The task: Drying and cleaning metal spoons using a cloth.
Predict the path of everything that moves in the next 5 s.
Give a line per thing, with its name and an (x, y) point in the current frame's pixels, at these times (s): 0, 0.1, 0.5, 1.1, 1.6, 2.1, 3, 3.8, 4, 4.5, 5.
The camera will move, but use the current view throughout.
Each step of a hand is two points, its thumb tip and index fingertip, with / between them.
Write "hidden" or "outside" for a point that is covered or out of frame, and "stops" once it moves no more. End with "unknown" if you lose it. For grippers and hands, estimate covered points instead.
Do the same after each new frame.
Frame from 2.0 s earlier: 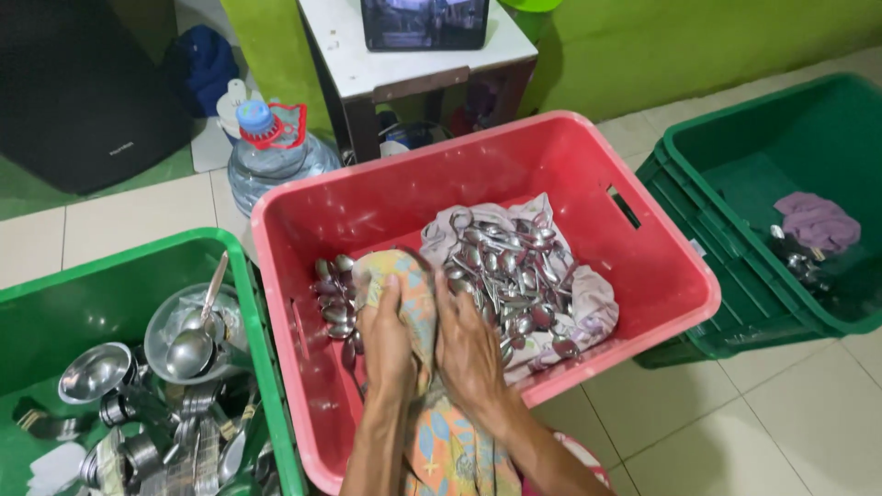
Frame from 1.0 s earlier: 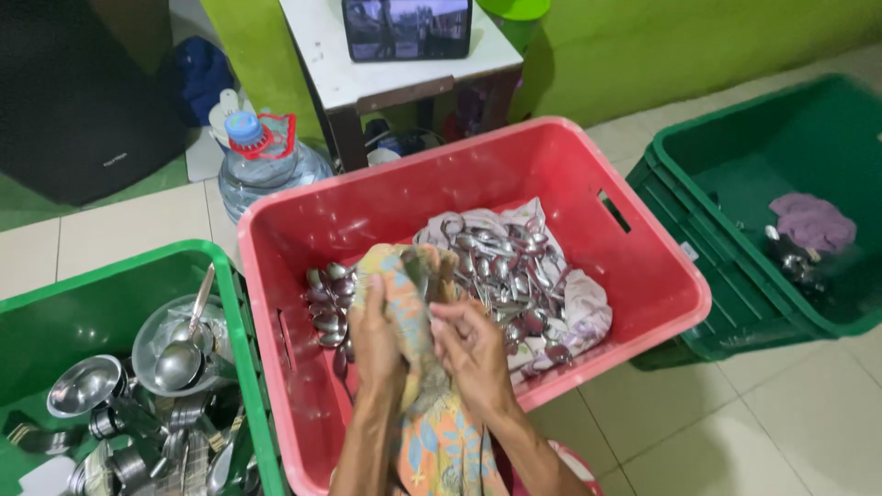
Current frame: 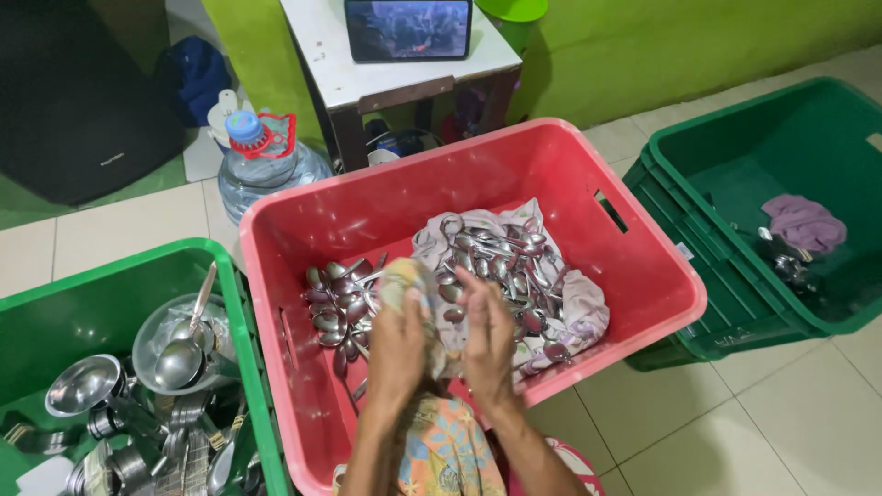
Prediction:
yellow-orange floral cloth: (430, 393) (444, 412) (437, 387) (447, 395) (442, 394) (422, 380) (440, 404) (406, 381) (412, 380) (413, 378) (452, 406)
metal spoon: (481, 296) (487, 297) (507, 298) (426, 288) (427, 283) (426, 283) hidden (403, 306) (413, 316) (431, 294) (433, 262)
left hand: (414, 299)/(432, 324) (442, 309)/(440, 328) (409, 292)/(418, 295) (418, 305)/(437, 323) (409, 311)/(428, 312) (360, 303)/(372, 289) (412, 314)/(434, 316) (349, 285)/(365, 278) (376, 295)/(397, 300) (329, 285)/(350, 275) (440, 290)/(462, 329)
right hand: (464, 302)/(449, 282) (466, 286)/(462, 312) (527, 265)/(517, 268) (459, 297)/(456, 295) (463, 296)/(464, 292) (463, 297)/(463, 293) (441, 308)/(438, 294) (426, 357)/(414, 331) (426, 351)/(416, 326) (480, 324)/(484, 309) (463, 299)/(462, 304)

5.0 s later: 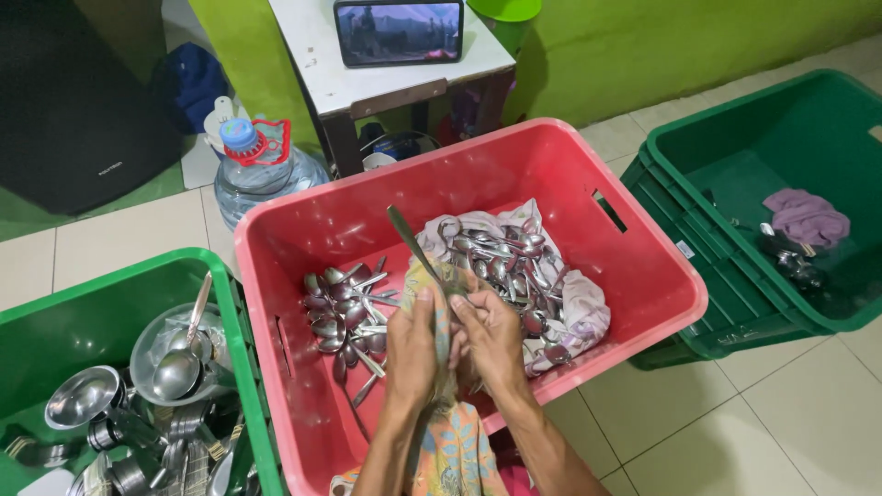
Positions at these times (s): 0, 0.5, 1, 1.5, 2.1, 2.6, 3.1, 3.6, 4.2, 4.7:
yellow-orange floral cloth: (446, 406) (445, 428) (457, 445) (420, 411) (401, 361) (407, 363) (437, 393) stops
metal spoon: (425, 262) (478, 276) (376, 366) hidden hidden hidden hidden hidden hidden hidden
metal spoon: hidden hidden hidden hidden hidden hidden (432, 288) (441, 298) (448, 313) (454, 319)
left hand: (431, 290)/(454, 328) (461, 321)/(449, 357) (489, 352)/(482, 388) (360, 316)/(388, 336) (337, 298)/(364, 299) (350, 294)/(382, 304) (412, 272)/(425, 267) (384, 282)/(413, 299) (367, 296)/(398, 312) (377, 294)/(413, 294)
right hand: (456, 298)/(456, 302) (466, 281)/(455, 297) (449, 232)/(455, 244) (502, 247)/(509, 254) (442, 298)/(444, 300) (468, 227)/(467, 230) (426, 310)/(426, 308) (471, 307)/(471, 321) (481, 327)/(482, 343) (473, 333)/(468, 344)

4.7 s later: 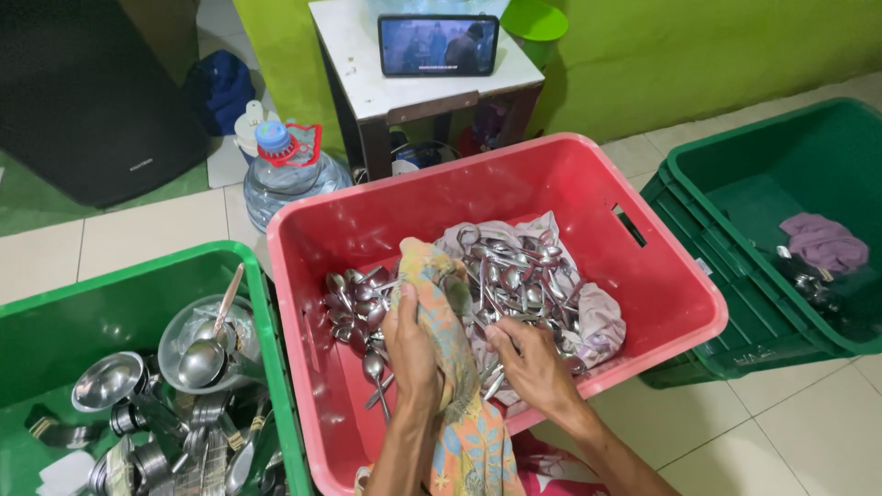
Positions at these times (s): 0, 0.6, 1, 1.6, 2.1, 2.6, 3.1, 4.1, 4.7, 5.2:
yellow-orange floral cloth: (458, 386) (468, 396) (464, 388) (477, 390) (463, 383) (472, 391) (477, 387) (470, 393) (460, 414) (462, 383)
metal spoon: (475, 320) (472, 295) (470, 300) (488, 283) (476, 297) (486, 287) (490, 279) (452, 276) (475, 270) hidden
left hand: (405, 289)/(438, 291) (441, 288)/(453, 287) (422, 301)/(450, 314) (444, 297)/(470, 289) (409, 294)/(431, 283) (436, 293)/(462, 288) (451, 301)/(473, 297) (444, 297)/(462, 279) (454, 310)/(458, 300) (428, 298)/(446, 294)
right hand: (494, 334)/(488, 344) (494, 315)/(494, 336) (487, 320)/(493, 339) (519, 327)/(499, 284) (508, 340)/(485, 300) (509, 325)/(492, 284) (506, 317)/(505, 307) (495, 297)/(474, 284) (474, 273)/(487, 299) (487, 286)/(484, 252)

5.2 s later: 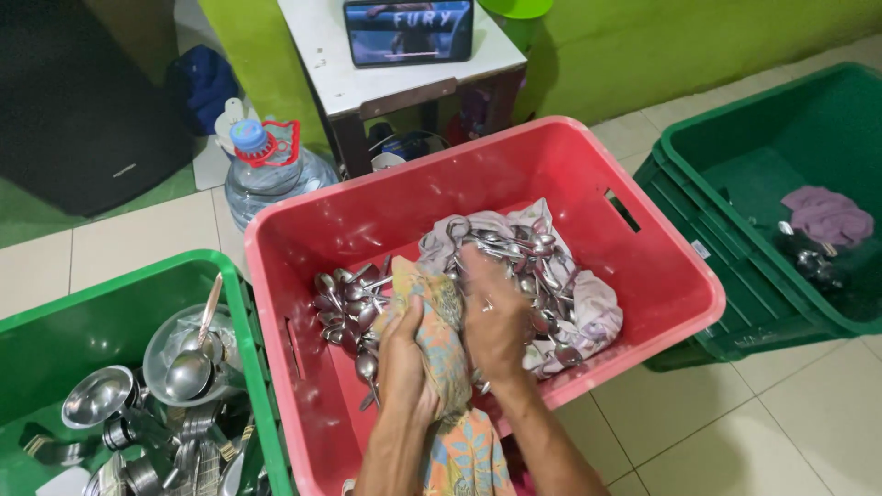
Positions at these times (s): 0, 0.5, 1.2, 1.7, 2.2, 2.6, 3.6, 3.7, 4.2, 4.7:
yellow-orange floral cloth: (449, 386) (433, 393) (423, 360) (418, 361) (444, 395) (453, 426) (418, 397) (419, 395) (414, 378) (424, 383)
metal spoon: hidden hidden (451, 301) (399, 288) (426, 265) (495, 285) hidden hidden hidden hidden
left hand: (410, 300)/(430, 294) (385, 293)/(406, 290) (372, 299)/(390, 293) (339, 288)/(358, 284) (419, 296)/(429, 287) (457, 330)/(459, 324) (338, 307)/(360, 304) (347, 306)/(367, 300) (360, 305)/(379, 299) (350, 299)/(375, 299)
right hand: (470, 285)/(465, 250) (416, 315)/(409, 275) (438, 301)/(434, 292) (433, 316)/(426, 324) (469, 288)/(460, 316) (500, 262)/(489, 261) (504, 276)/(504, 284) (494, 292)/(481, 287) (477, 297)/(470, 290) (526, 240)/(522, 246)

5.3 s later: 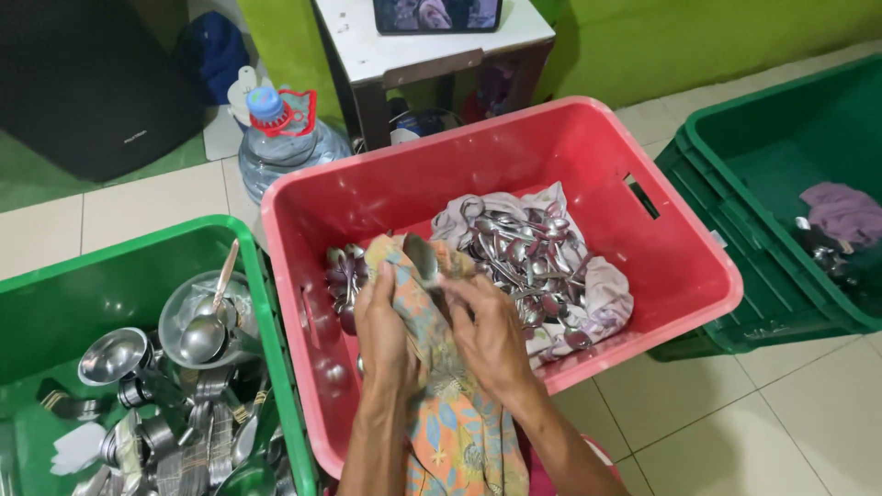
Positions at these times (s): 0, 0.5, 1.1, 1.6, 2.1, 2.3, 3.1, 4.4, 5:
yellow-orange floral cloth: (441, 379) (434, 373) (447, 375) (451, 374) (438, 371) (443, 364) (456, 381) (458, 397) (451, 372)
metal spoon: (431, 276) (432, 291) (438, 276) (449, 256) (434, 269) (439, 255) (451, 259) (482, 278) hidden
left hand: (389, 262)/(404, 267) (383, 268)/(412, 277) (407, 260)/(432, 287) (399, 275)/(420, 283) (382, 279)/(410, 267) (389, 285)/(405, 275) (425, 286)/(448, 297) (455, 294)/(467, 322) (433, 285)/(449, 282)
right hand: (453, 304)/(435, 290) (447, 322)/(434, 298) (450, 300)/(436, 283) (474, 276)/(459, 259) (452, 309)/(440, 278) (461, 291)/(454, 262) (454, 292)/(454, 278) (482, 277)/(482, 262) (461, 285)/(461, 256)

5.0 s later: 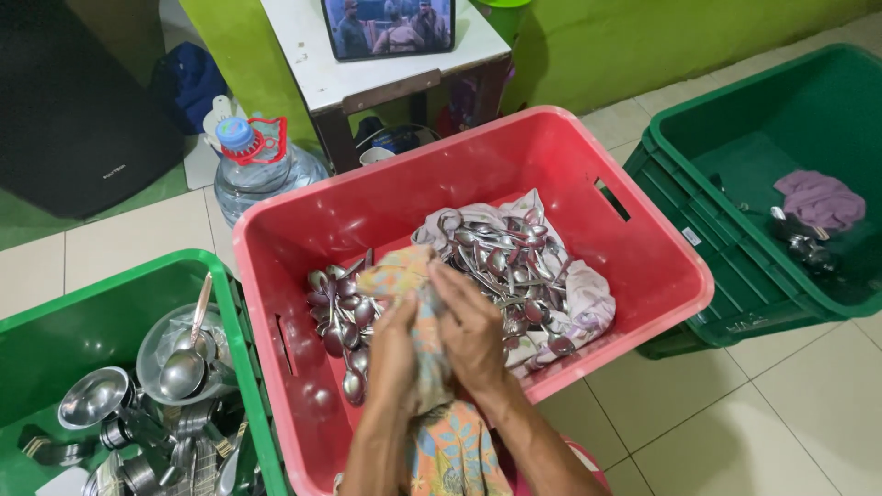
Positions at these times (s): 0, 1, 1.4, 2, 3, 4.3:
yellow-orange floral cloth: (433, 386) (412, 387) (437, 396) (440, 398) (450, 421) (399, 384)
metal spoon: hidden (436, 267) (433, 279) (412, 271) (491, 278) hidden
left hand: (409, 299)/(426, 294) (337, 289)/(350, 290) (409, 287)/(418, 294) (418, 293)/(441, 306) (472, 315)/(475, 338) (315, 303)/(342, 293)
right hand: (436, 298)/(433, 268) (496, 280)/(493, 263) (465, 288)/(467, 284) (445, 291)/(445, 294) (481, 275)/(461, 278) (530, 247)/(536, 250)

